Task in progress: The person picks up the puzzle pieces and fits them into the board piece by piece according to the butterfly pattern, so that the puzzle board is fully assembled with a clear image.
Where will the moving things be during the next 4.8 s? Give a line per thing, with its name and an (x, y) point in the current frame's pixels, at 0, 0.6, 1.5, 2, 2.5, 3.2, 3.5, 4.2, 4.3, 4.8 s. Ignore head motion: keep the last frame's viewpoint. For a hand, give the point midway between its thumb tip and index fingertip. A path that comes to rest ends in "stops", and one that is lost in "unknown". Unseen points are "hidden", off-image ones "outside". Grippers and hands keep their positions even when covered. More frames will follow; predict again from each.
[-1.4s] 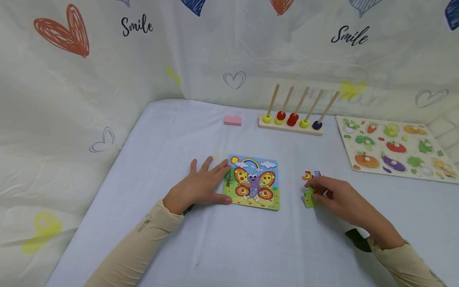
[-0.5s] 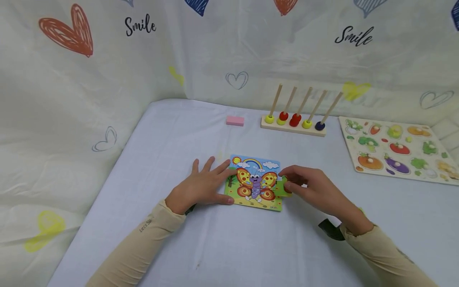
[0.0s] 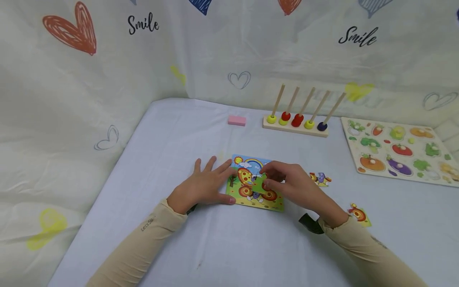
green grass puzzle piece: (260, 184) (242, 186) (237, 189) stops
right hand: (267, 180) (251, 181) (245, 184) (244, 185) (243, 184) (249, 184) (264, 179) (306, 174) (311, 175) (325, 179)

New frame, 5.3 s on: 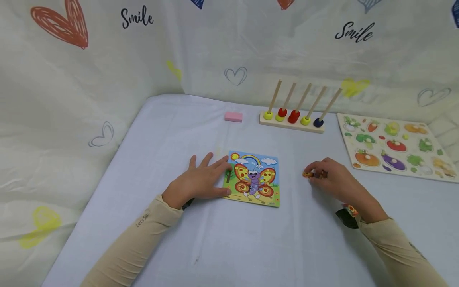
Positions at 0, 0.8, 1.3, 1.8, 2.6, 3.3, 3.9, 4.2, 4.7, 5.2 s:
purple butterfly body puzzle piece: (315, 174) (315, 173) (317, 173) (315, 175) (289, 177) (262, 179) (253, 184) (253, 186) stops
right hand: (314, 178) (314, 179) (316, 176) (321, 174) (299, 176) (273, 181) (261, 186) stops

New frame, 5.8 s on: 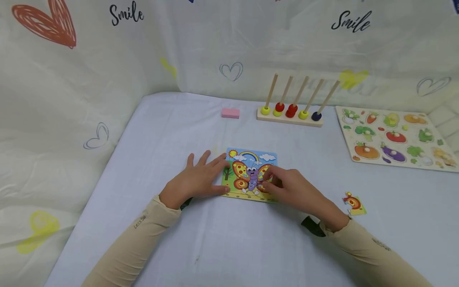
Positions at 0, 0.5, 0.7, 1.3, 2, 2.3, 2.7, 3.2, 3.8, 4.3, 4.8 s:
orange wing corner puzzle piece: (354, 204) (354, 203) (354, 203) (354, 202) (355, 203) (355, 202) (356, 204) (352, 200) (323, 192) (288, 186) (269, 185)
right hand: (269, 185) (300, 192) (313, 194) (355, 206) (359, 215) (359, 215) (354, 208) (360, 199) (334, 187) (300, 184) (280, 184)

